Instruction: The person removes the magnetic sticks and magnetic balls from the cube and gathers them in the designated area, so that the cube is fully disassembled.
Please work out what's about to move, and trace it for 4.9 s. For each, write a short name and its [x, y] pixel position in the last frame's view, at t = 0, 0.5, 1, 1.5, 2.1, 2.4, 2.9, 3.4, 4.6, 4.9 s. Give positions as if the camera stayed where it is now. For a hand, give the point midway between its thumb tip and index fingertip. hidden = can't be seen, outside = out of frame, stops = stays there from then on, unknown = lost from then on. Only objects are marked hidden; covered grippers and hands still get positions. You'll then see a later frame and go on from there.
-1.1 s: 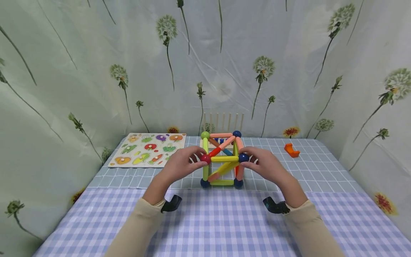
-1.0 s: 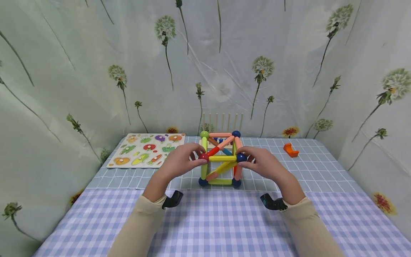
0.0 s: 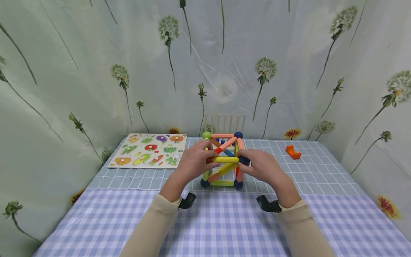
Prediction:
dark blue magnetic ball: [244, 160] [245, 160] [246, 159] [247, 156] [248, 157] [248, 158] [250, 157] [265, 150] [284, 151] [287, 157]
long yellow magnetic stick: [228, 168] [228, 168] [231, 168] [237, 164] [236, 165] [235, 168] [236, 170] [247, 162] [281, 168] [289, 175]
right hand: [236, 162] [237, 163] [239, 162] [241, 161] [242, 160] [241, 162] [243, 161] [256, 153] [277, 151] [280, 158]

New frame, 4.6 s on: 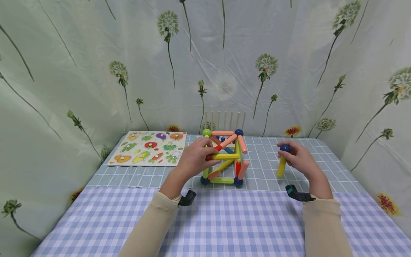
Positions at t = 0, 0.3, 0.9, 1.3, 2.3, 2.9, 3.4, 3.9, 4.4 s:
dark blue magnetic ball: [285, 149] [288, 155] [287, 157] [289, 158] [264, 150] [262, 151] stops
long yellow magnetic stick: [282, 166] [289, 173] [293, 175] [295, 178] hidden hidden hidden hidden [291, 174]
right hand: [277, 149] [281, 156] [282, 158] [285, 159] [262, 153] [262, 153] [261, 146] [253, 145] [239, 154]

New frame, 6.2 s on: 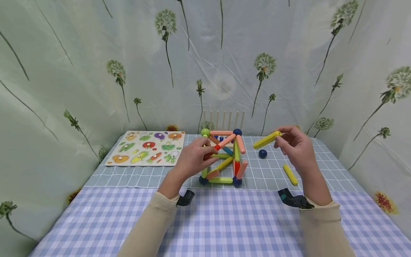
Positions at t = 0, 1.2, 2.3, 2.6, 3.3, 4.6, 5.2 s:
long yellow magnetic stick: [267, 139] [297, 175] stops
right hand: [274, 135] [292, 164] [292, 168] [287, 160] [257, 142] [246, 146] [249, 149]

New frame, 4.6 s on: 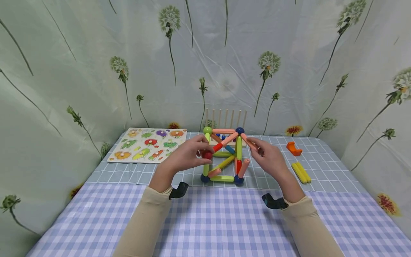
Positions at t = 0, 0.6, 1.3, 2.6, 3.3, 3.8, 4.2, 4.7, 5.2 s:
long pink magnetic stick: [249, 142] [250, 143] [251, 144] [285, 146] [308, 158] [306, 165] [305, 165] [307, 169] [309, 173]
right hand: [249, 145] [252, 148] [251, 147] [287, 142] [306, 153] [305, 162] [304, 160] [290, 145] [253, 152]

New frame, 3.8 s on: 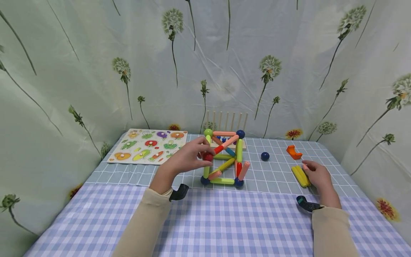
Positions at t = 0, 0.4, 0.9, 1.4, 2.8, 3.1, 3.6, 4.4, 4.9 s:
long pink magnetic stick: [306, 168] [305, 169] [309, 172] [316, 178] stops
short pink magnetic stick: [244, 171] [244, 171] [245, 171] [245, 171] [250, 178] [252, 180] [265, 182] [295, 176] [295, 177]
right hand: [305, 166] [304, 163] [291, 148] [254, 155] [252, 176] [254, 177] [265, 173] [288, 168] [291, 165]

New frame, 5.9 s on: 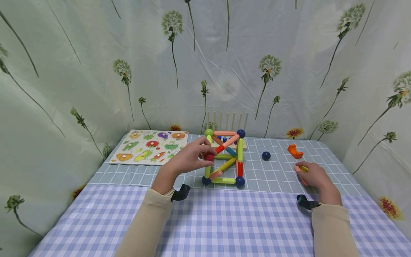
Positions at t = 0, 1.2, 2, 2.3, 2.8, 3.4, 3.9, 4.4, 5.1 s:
long yellow magnetic stick: [303, 169] [308, 176] stops
long yellow magnetic stick: [306, 169] [312, 176] stops
short pink magnetic stick: [216, 174] [217, 175] [216, 177] [216, 184] [216, 189] [230, 202] stops
right hand: [297, 169] [254, 151] [216, 179] [212, 187] [213, 193] [225, 201] [222, 194] [241, 154] [240, 162]

